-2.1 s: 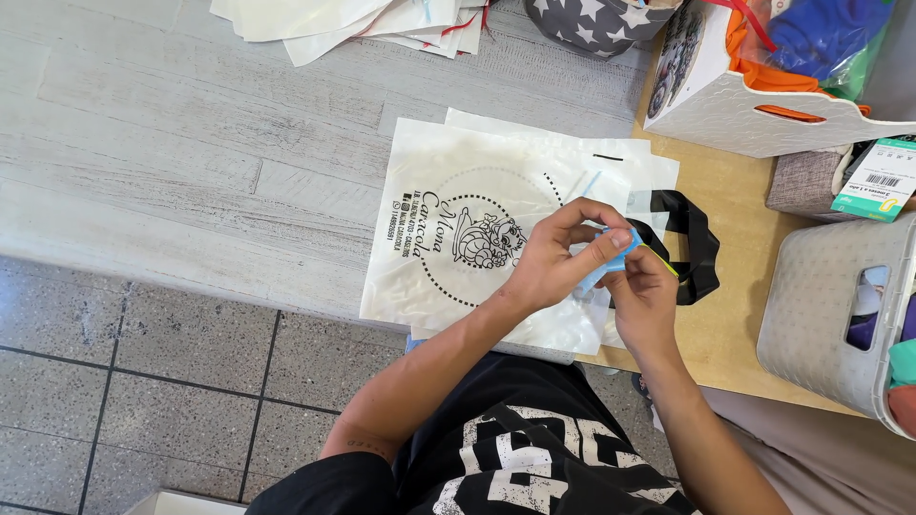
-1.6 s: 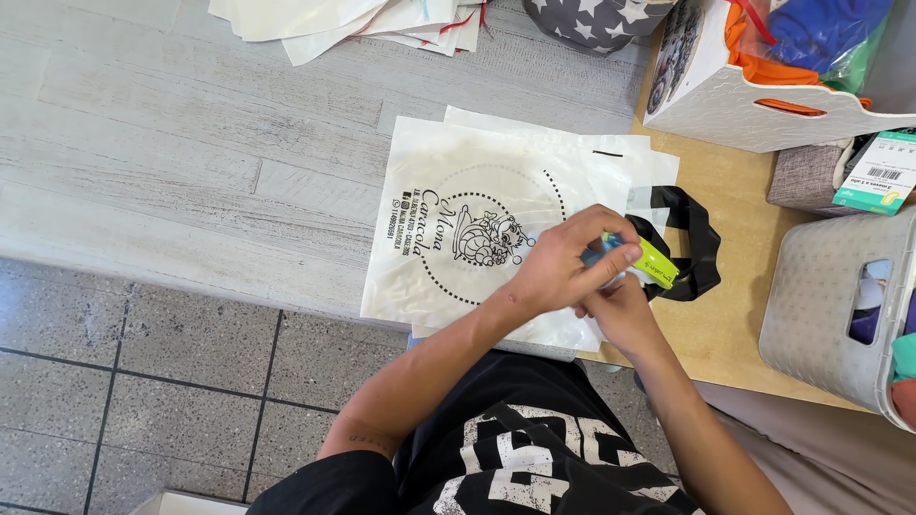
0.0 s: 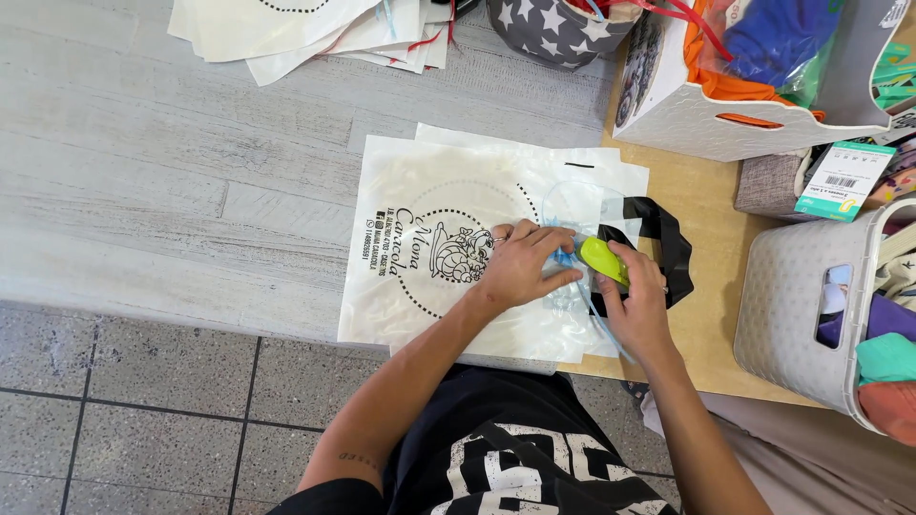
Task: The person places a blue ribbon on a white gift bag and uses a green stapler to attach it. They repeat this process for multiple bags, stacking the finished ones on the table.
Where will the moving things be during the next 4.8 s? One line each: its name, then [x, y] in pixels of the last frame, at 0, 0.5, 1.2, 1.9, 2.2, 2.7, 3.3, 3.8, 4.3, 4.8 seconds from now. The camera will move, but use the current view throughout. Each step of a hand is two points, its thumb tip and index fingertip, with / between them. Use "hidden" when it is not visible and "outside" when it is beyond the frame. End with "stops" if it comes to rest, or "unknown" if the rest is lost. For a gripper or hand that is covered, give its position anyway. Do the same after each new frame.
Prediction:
green stapler: [604, 260] [617, 264] [613, 259] [612, 265] [610, 263] [605, 265] [594, 260] [584, 265] [579, 263] [571, 261]
left hand: [577, 271]/[565, 252] [566, 255]/[565, 245] [572, 261]/[562, 255] [568, 251]/[567, 244] [571, 255]/[573, 245] [573, 257]/[586, 234] [575, 259]/[584, 241] [575, 247]/[587, 244] [572, 258]/[580, 246] [558, 256]/[573, 242]
right hand: [601, 273]/[610, 246] [640, 262]/[634, 237] [595, 272]/[601, 244] [593, 276]/[601, 250] [591, 274]/[600, 249] [594, 278]/[600, 252] [595, 274]/[600, 248] stops

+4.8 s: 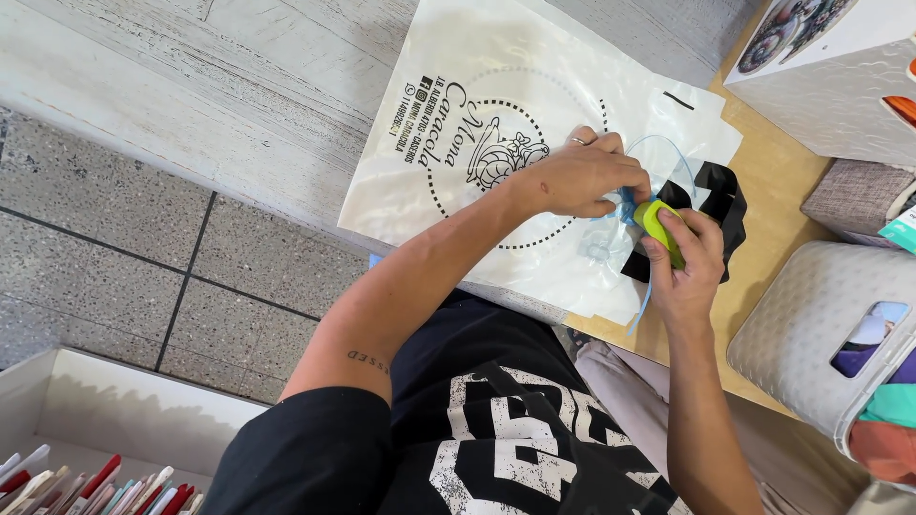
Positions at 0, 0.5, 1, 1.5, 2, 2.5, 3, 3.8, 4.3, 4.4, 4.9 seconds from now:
green stapler: [661, 229] [659, 226] [656, 228] [656, 228] [650, 226] [649, 226] [647, 234] [646, 224] [668, 249] [683, 256] [793, 222]
white printed gift bag: [512, 150] [511, 153] [507, 152] [508, 152] [508, 151] [506, 153] [507, 149] [516, 158] [523, 173] [523, 173] [532, 189]
left hand: [608, 210]/[633, 200] [603, 208]/[643, 190] [602, 207]/[643, 195] [597, 202]/[641, 195] [598, 204]/[642, 194] [600, 206]/[640, 193] [619, 221]/[645, 206] [610, 209]/[642, 199] [606, 221]/[640, 201] [604, 226]/[630, 211] [641, 202]/[645, 169]
right hand: [648, 236]/[662, 210] [641, 234]/[655, 209] [640, 233]/[657, 209] [638, 232]/[655, 209] [629, 229]/[644, 210] [632, 229]/[643, 212] [630, 228]/[643, 216] [626, 222]/[637, 213] [655, 248]/[679, 228] [678, 258]/[708, 238] [767, 231]/[817, 212]

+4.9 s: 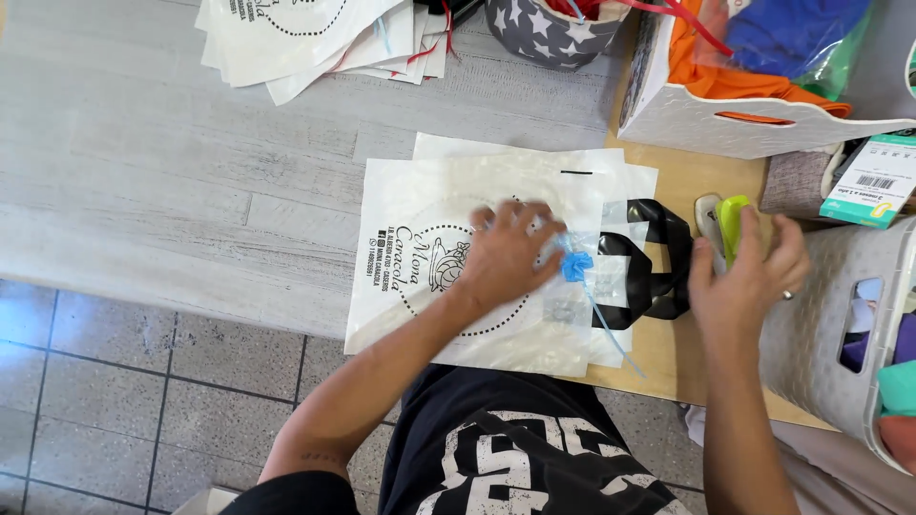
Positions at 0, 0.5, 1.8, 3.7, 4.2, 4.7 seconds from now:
green stapler: [730, 229] [744, 246] stops
blue ribbon bow: [575, 266] [575, 266] outside outside stops
blue ribbon bow: hidden hidden hidden hidden [536, 235] [556, 290]
white printed gift bag: [477, 266] [480, 280] outside outside stops
left hand: [560, 253]/[562, 225] [489, 207]/[483, 179] outside unknown
right hand: [701, 244]/[736, 215] [634, 270]/[641, 261] [557, 276]/[573, 258] [559, 267]/[576, 252] [594, 223]/[542, 191] [565, 305]/[591, 270]

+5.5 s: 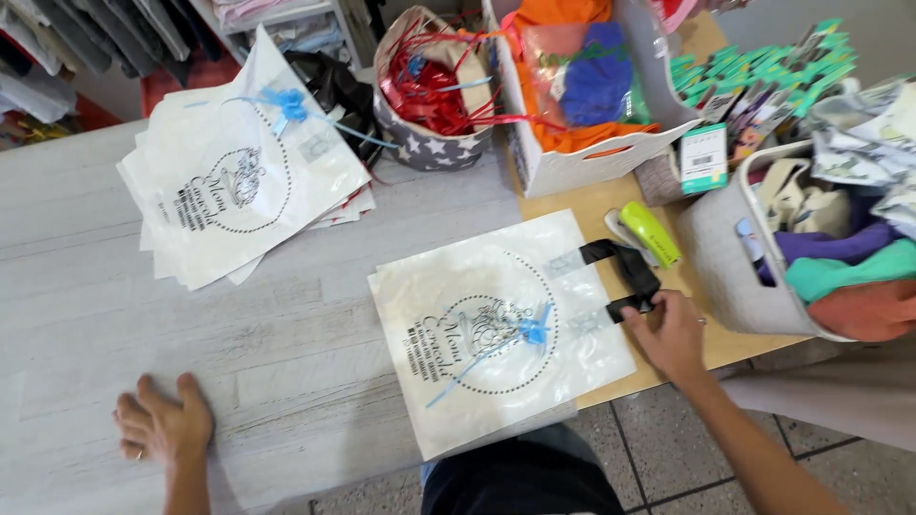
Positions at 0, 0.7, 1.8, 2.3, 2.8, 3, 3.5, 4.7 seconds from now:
green stapler: [647, 235] [647, 235] [647, 235] [647, 235] [647, 235] [647, 235] [647, 235] [654, 260]
blue ribbon bow: [532, 329] [532, 329] [532, 329] [532, 329] [532, 329] [532, 329] [535, 336] [519, 308]
white printed gift bag: [501, 332] [504, 328] [499, 327] [490, 323] [496, 319] [496, 319] [496, 319] [481, 319]
right hand: [626, 310]/[651, 304] [646, 302]/[653, 312] [633, 308]/[647, 325] [626, 308]/[642, 332] [690, 312]/[675, 328] [574, 347]/[582, 321] [599, 335]/[609, 312] [670, 273]/[678, 250]

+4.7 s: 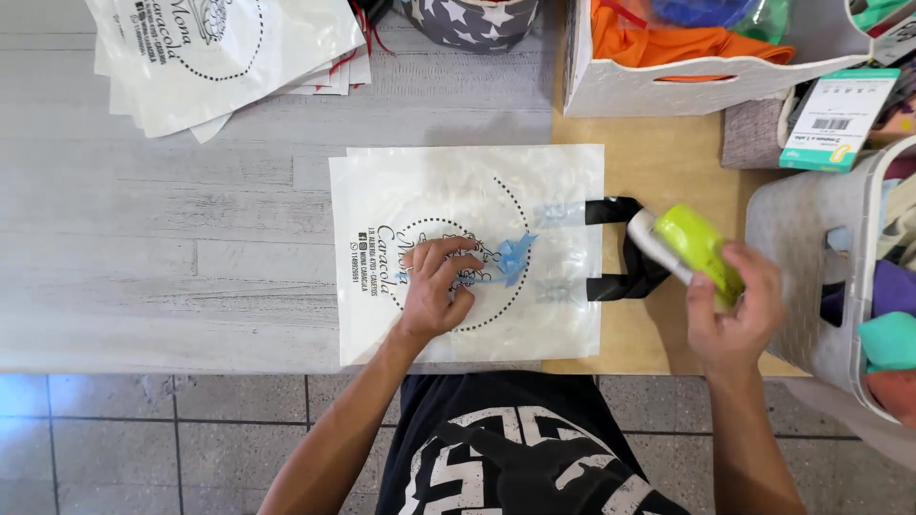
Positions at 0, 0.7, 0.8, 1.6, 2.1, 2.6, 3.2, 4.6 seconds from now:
green stapler: [693, 250] [657, 272] [659, 271] [610, 262] stops
blue ribbon bow: [511, 257] [577, 283] [582, 284] [560, 257] [566, 265] [564, 277] [651, 241] [651, 241]
left hand: [462, 287]/[479, 267] [565, 277]/[576, 266] [565, 273]/[569, 268] [516, 265]/[504, 225] [506, 246]/[507, 240] [525, 275]/[517, 252] [508, 253]/[513, 242] [564, 221]/[566, 187]
right hand: [705, 274]/[728, 250] [667, 285]/[687, 268] [665, 286]/[688, 269] [620, 275]/[628, 250] [600, 275]/[618, 247] [589, 281]/[615, 247] [591, 280]/[616, 248] [600, 276]/[620, 247]

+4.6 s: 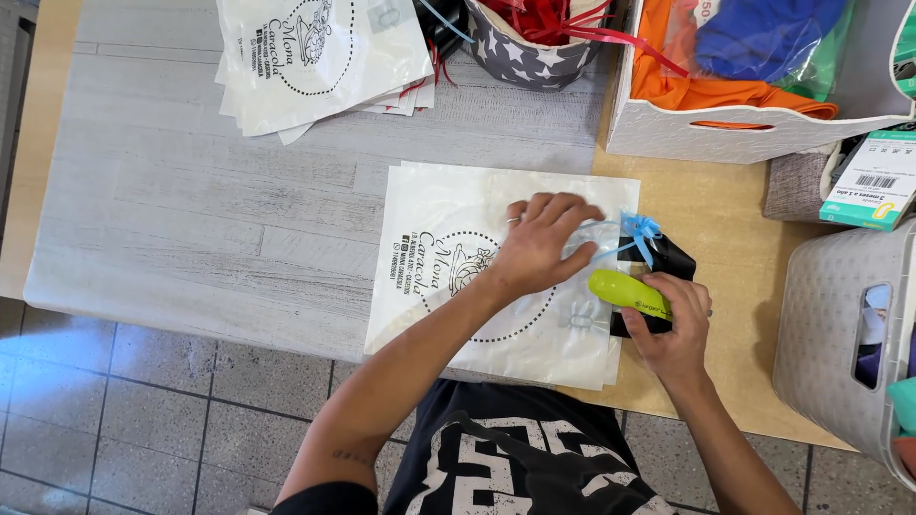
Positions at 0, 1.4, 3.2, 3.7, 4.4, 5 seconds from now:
blue ribbon bow: [640, 229] [544, 266] [534, 264] [534, 264] [534, 264] [524, 309]
left hand: [591, 246]/[596, 214] [546, 279]/[559, 253] [773, 486]/[832, 482] unknown

